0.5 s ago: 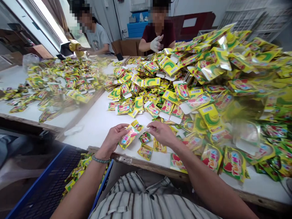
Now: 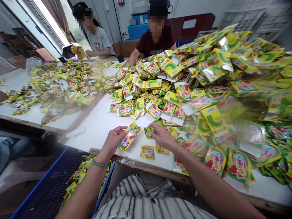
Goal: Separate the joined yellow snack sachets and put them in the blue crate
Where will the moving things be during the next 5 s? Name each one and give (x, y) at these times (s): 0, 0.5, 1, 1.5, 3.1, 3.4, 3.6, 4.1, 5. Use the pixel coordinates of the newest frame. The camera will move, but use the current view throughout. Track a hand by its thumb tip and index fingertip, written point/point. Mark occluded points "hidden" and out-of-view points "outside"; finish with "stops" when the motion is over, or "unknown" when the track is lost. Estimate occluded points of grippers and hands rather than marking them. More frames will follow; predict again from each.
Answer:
yellow watermelon-print snack box: (129, 137) (131, 140) (131, 138) (139, 141) hidden hidden hidden hidden hidden
small yellow sachet: (162, 148) (162, 148) (162, 148) (162, 148) (162, 148) (162, 148) (162, 148) (164, 149) (152, 129)
small green sachet: hidden hidden hidden hidden (157, 128) (157, 128) (160, 125) (165, 117) (156, 125)
left hand: (132, 132)/(129, 128) (134, 133)/(131, 130) (134, 132)/(131, 128) (143, 134)/(142, 130) unknown
right hand: (148, 133)/(147, 131) (150, 131)/(150, 132) (149, 127)/(151, 128) (145, 131)/(150, 133) (161, 123)/(161, 125) (160, 132)/(159, 130) (161, 126)/(160, 129) (165, 116)/(163, 114) (154, 124)/(155, 121)

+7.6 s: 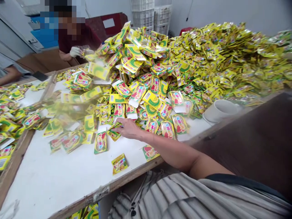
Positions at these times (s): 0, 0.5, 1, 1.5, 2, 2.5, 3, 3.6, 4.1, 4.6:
yellow watermelon-print snack box: (101, 142) (101, 142) (101, 142) (107, 142) (110, 150) (108, 152) (105, 154) (105, 149) (105, 156) hidden
small green sachet: (115, 131) (116, 130) (117, 124) (118, 120) (114, 132) (114, 132) (112, 133) (110, 136) hidden hidden
right hand: (113, 130)/(116, 127) (113, 130)/(115, 128) (116, 124)/(118, 124) (115, 119)/(117, 118) (114, 136)/(111, 135) (110, 134)/(107, 130) (112, 139)/(110, 131) (109, 134)/(109, 133) (105, 147)/(106, 143) (108, 146)/(108, 147)

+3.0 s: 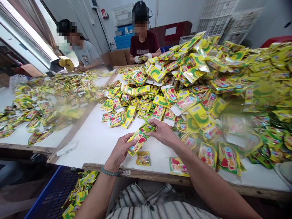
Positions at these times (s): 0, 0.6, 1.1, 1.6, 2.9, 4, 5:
small green sachet: hidden hidden hidden hidden (141, 131) (143, 133) (146, 125)
yellow watermelon-print snack box: (116, 120) (116, 120) (116, 120) (116, 120) (116, 120) (112, 118) (131, 139)
left hand: (139, 140)/(139, 133) (140, 139)/(140, 131) (142, 141)/(143, 137) (117, 100)/(114, 98) (139, 132)/(135, 127) (119, 116)/(112, 116) (130, 138)/(127, 134)
right hand: (146, 133)/(146, 125) (145, 128)/(146, 127) (139, 137)/(139, 134) (139, 137)/(139, 138) (141, 131)/(145, 127) (141, 131)/(141, 132) (146, 124)/(146, 120)

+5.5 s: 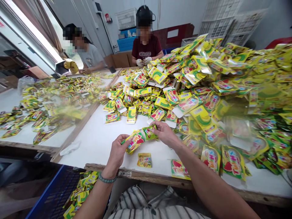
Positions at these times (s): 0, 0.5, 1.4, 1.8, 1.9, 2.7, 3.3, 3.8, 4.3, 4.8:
small yellow sachet: (145, 160) (145, 160) (145, 160) (145, 160) (145, 160) (145, 160) (145, 157) (139, 143) (144, 137) (141, 130)
yellow watermelon-print snack box: (135, 141) (138, 144) (135, 141) (135, 146) (135, 147) (129, 137) (121, 142) (121, 142) (127, 137) (132, 147)
small green sachet: hidden hidden hidden hidden hidden hidden (151, 135) (143, 138) (146, 132) (145, 128)
left hand: (134, 138)/(130, 137) (139, 142)/(136, 138) (137, 135)/(136, 132) (139, 142)/(137, 139) (135, 143)/(135, 141) (133, 140)/(126, 130) (145, 154)/(141, 153) (142, 143)/(139, 137) (136, 144)/(128, 133) (137, 147)/(135, 143)

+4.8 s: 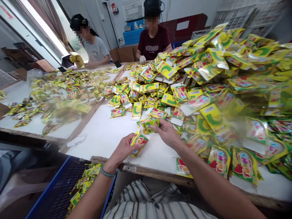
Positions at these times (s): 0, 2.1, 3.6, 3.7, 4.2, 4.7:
yellow watermelon-print snack box: (146, 124) (146, 124) (137, 135) (135, 137) (134, 142) (135, 145)
small yellow sachet: hidden hidden (162, 130) (155, 133) (149, 135) (149, 141)
left hand: (143, 143)/(141, 140) (134, 113)/(131, 114) (142, 133)/(141, 128) (141, 134)/(140, 128) (141, 139)/(143, 134) (142, 142)/(144, 138)
right hand: (151, 126)/(150, 125) (168, 122)/(166, 120) (164, 131)/(159, 128) (159, 129)/(154, 126) (147, 131)/(144, 130) (146, 137)/(143, 132)

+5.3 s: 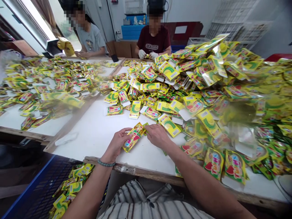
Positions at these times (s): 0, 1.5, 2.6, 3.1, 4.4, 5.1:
yellow watermelon-print snack box: (132, 139) (137, 143) stops
small green sachet: (146, 128) (148, 131) (147, 134) hidden hidden hidden
left hand: (135, 134)/(133, 129) (140, 137)/(141, 129) (141, 138)/(141, 130) (139, 137)/(140, 130) (142, 140)/(141, 135) (140, 139)/(141, 134)
right hand: (150, 133)/(146, 130) (147, 130)/(147, 127) (144, 131)/(148, 132) (144, 134)/(146, 130) (148, 142)/(148, 133) (148, 139)/(149, 131)

